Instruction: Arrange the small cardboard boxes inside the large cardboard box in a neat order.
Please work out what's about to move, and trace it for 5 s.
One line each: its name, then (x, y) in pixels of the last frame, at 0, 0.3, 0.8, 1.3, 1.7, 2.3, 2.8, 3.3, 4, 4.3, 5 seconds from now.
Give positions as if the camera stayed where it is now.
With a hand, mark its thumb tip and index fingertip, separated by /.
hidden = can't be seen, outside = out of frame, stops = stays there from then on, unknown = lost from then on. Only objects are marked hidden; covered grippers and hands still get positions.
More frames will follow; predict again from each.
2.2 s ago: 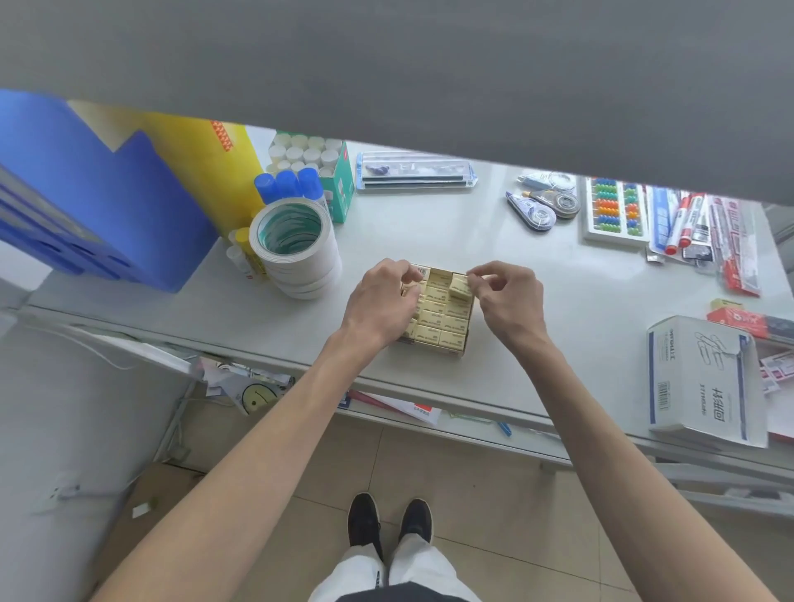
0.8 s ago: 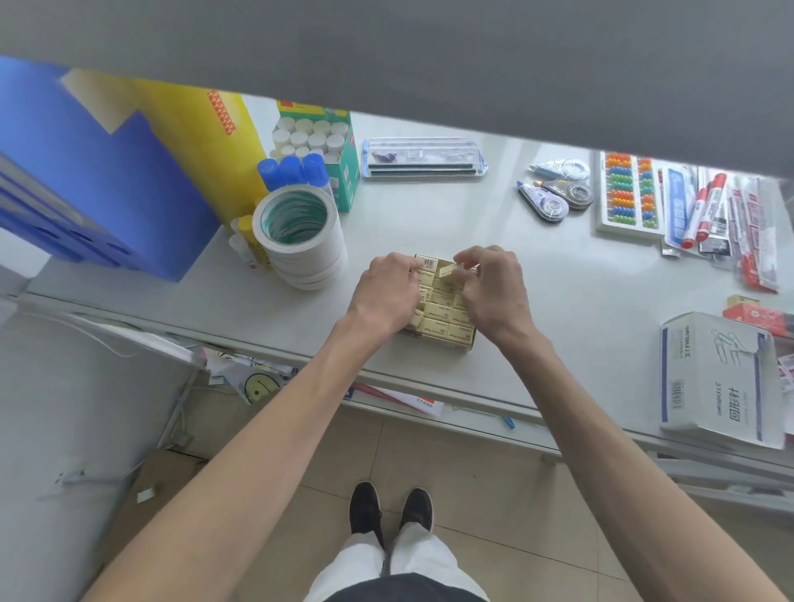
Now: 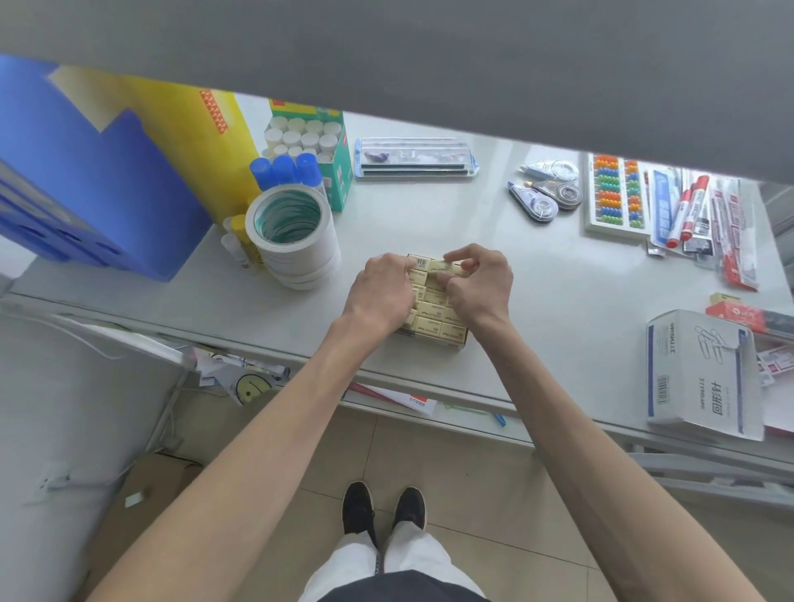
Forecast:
small yellow box: hidden hidden hidden hidden hidden (406, 298) (405, 296) (425, 291) (435, 283) stops
left hand: (399, 274)/(412, 257) (399, 272)/(412, 257) (400, 270)/(413, 254) (401, 270)/(413, 256) (404, 272)/(415, 257) (396, 280)/(402, 281) (412, 310)/(399, 288) (417, 312)/(417, 292) (416, 308)/(408, 293) stops
right hand: (439, 272)/(440, 256) (449, 272)/(447, 258) (443, 274)/(443, 261) (457, 276)/(451, 261) (456, 280)/(447, 276) (444, 271)/(438, 259) (409, 296)/(406, 287) (430, 295)/(437, 297) (445, 287)/(442, 274) (441, 287)/(443, 276) (438, 288)/(441, 286)

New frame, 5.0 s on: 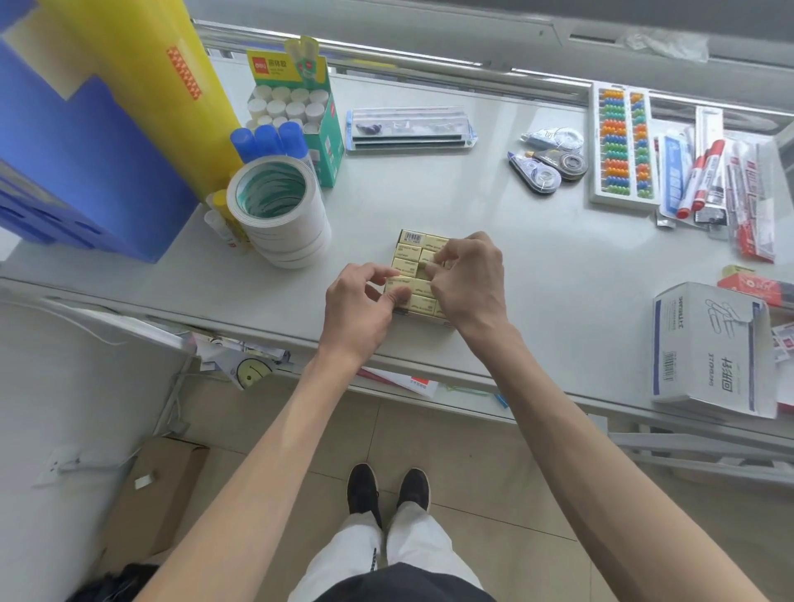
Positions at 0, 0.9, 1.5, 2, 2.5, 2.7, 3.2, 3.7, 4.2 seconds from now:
small yellow box: hidden hidden (431, 264) (431, 261) (434, 258) (444, 240) (453, 243) (443, 259) (429, 271)
left hand: (407, 285)/(397, 272) (395, 297)/(392, 286) (394, 291)/(391, 268) (398, 288)/(394, 257) (398, 289)/(394, 258) (398, 288)/(394, 257) (398, 290)/(393, 257) stops
right hand: (432, 264)/(436, 263) (412, 301)/(410, 282) (423, 270)/(434, 259) (423, 269)/(439, 255) (421, 265)/(427, 238) (444, 245)/(443, 229) (471, 234)/(453, 246) (442, 257)/(445, 245) (430, 271)/(438, 268)

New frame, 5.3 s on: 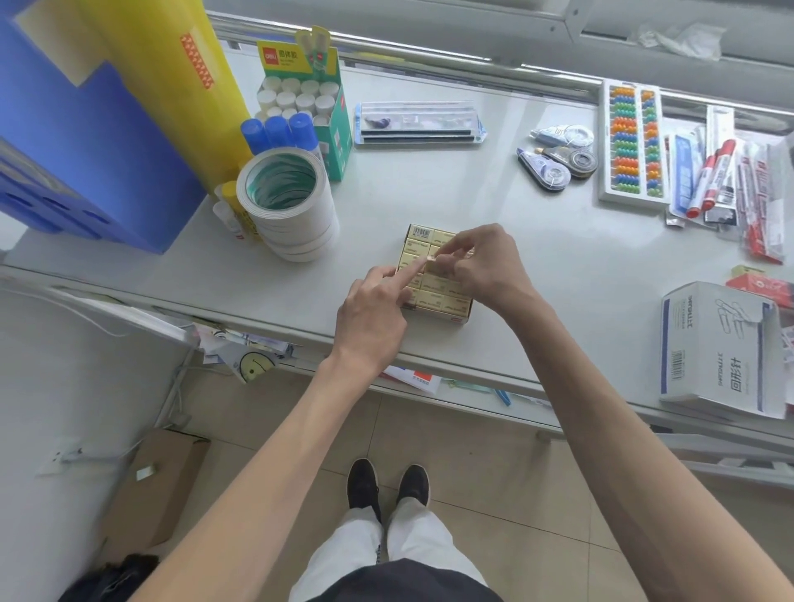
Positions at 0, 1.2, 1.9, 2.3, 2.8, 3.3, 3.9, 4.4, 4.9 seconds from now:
small yellow box: hidden hidden hidden hidden hidden hidden (418, 255) (422, 248) (430, 221)
left hand: (397, 291)/(421, 251) (395, 292)/(429, 277) (396, 293)/(428, 280) (396, 293)/(428, 280) (403, 287)/(418, 269) (398, 290)/(406, 258) (402, 287)/(404, 260) stops
right hand: (439, 257)/(437, 257) (436, 269)/(437, 267) (436, 274)/(435, 258) (440, 264)/(433, 258) (433, 253)/(419, 245) (424, 250)/(420, 247) (421, 253)/(424, 244) (422, 251)/(423, 244) (441, 213)/(430, 209)

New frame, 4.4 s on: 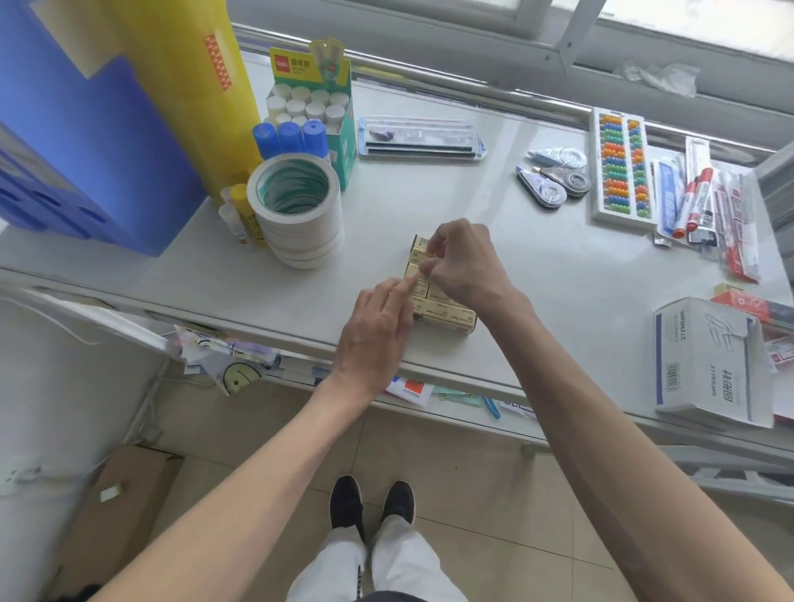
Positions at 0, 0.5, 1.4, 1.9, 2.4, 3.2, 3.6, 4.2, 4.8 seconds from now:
small yellow box: (433, 257) (443, 231) (447, 274) stops
left hand: (407, 302)/(411, 275) (408, 306)/(411, 273) (410, 309)/(411, 275) (409, 310)/(409, 276) (409, 310)/(410, 275) (409, 309)/(410, 276) (408, 309)/(409, 276) (407, 306)/(398, 269) (407, 304)/(394, 271)
right hand: (428, 261)/(430, 254) (450, 223)/(439, 220) (441, 239)/(427, 239) (434, 239)/(433, 244) (419, 264)/(428, 254) (431, 259)/(427, 254) (426, 257)/(418, 249) (453, 247)/(422, 248) (461, 238)/(441, 240)

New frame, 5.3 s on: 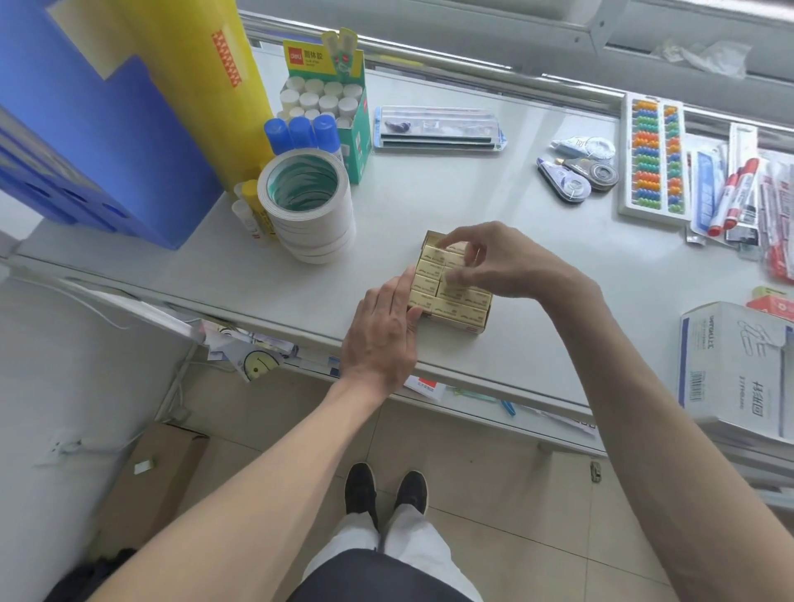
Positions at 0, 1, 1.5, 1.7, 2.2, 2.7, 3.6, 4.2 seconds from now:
large open cardboard box: (450, 283) (453, 283) (452, 284) (452, 284) (452, 284) (452, 284) (458, 279) (501, 274)
small yellow box: (454, 276) (434, 238) (438, 240) (440, 241) (440, 228) (438, 240) stops
left hand: (414, 303)/(404, 268) (413, 305)/(406, 268) (411, 264)/(414, 252) (423, 228)/(428, 214) (431, 231)/(430, 217) (430, 237)/(429, 233) (424, 282)/(417, 278) (468, 278)/(463, 278)
right hand: (448, 274)/(437, 255) (433, 243)/(444, 233) (443, 244)/(445, 236) (450, 236)/(447, 238) (457, 231)/(449, 222) (452, 239)/(444, 233) (495, 291)/(486, 291) (536, 283)/(535, 277)

